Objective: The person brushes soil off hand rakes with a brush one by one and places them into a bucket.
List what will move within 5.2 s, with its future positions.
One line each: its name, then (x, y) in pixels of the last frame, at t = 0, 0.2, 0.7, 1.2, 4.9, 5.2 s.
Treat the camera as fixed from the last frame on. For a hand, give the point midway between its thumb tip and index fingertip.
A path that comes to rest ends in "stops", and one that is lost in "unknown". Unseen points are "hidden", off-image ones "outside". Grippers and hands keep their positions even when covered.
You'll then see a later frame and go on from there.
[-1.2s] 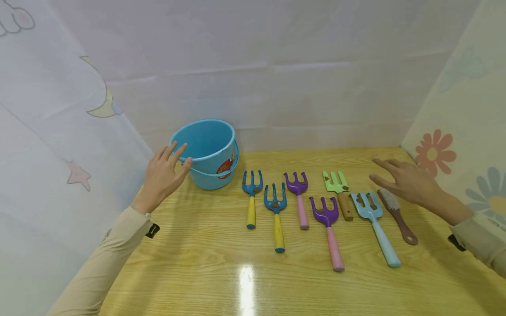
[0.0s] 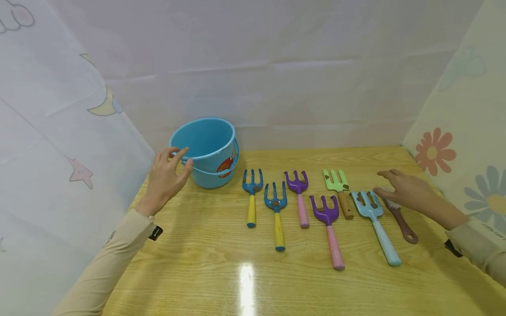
brown scrubbing brush: (398, 214) (398, 214) (398, 214) (398, 214) (395, 198) (395, 194)
left hand: (193, 156) (194, 159) (194, 165) (197, 177) (251, 198) (253, 199)
right hand: (383, 183) (383, 184) (383, 186) (388, 192) (400, 203) unknown

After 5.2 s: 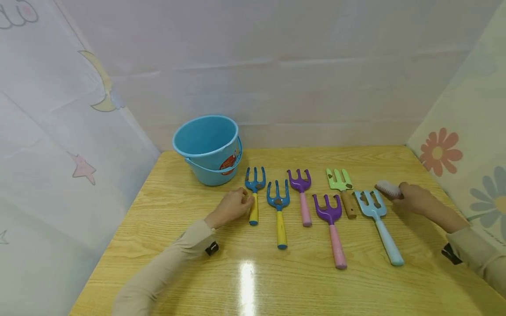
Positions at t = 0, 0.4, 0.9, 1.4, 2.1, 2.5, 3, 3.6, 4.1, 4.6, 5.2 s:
brown scrubbing brush: (399, 194) (399, 189) (397, 184) (393, 183) (390, 180) (389, 180) (389, 180) (389, 182) (390, 182) (386, 180) (376, 177)

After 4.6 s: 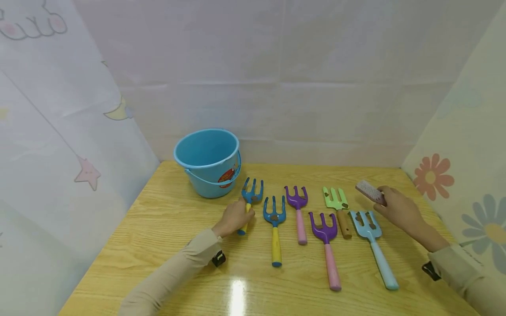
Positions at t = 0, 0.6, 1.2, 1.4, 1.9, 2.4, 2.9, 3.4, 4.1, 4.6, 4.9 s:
brown scrubbing brush: (381, 199) (371, 196) (363, 196) (359, 195) (344, 193) (332, 192) (327, 192) (322, 193) (318, 191) (312, 191) (307, 191)
right hand: (384, 198) (373, 193) (365, 196) (361, 195) (347, 194) (339, 199) (332, 196) (327, 197) (324, 195) (319, 195) (313, 195)

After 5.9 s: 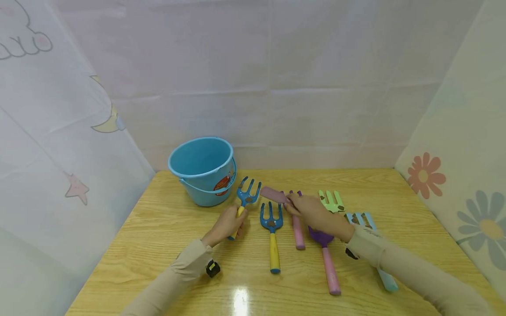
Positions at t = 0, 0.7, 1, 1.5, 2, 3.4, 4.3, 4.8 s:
brown scrubbing brush: (285, 200) (271, 203) (272, 202) (271, 201) (269, 203) (275, 200) (267, 195) (270, 191)
right hand: (292, 203) (276, 207) (277, 206) (278, 204) (276, 206) (280, 204) (272, 198) (274, 194)

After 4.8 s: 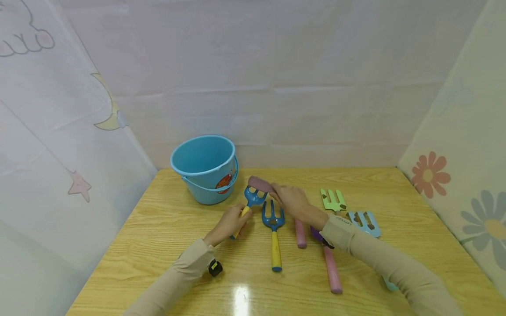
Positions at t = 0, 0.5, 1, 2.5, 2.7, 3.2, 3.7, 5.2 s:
brown scrubbing brush: (272, 190) (272, 192) (271, 194) (278, 182) (280, 182) (283, 182) (276, 189) (289, 183)
left hand: (256, 216) (256, 216) (256, 216) (250, 211) (249, 208) stops
right hand: (276, 192) (274, 193) (273, 194) (282, 183) (285, 183) (288, 185) (280, 190) (290, 188)

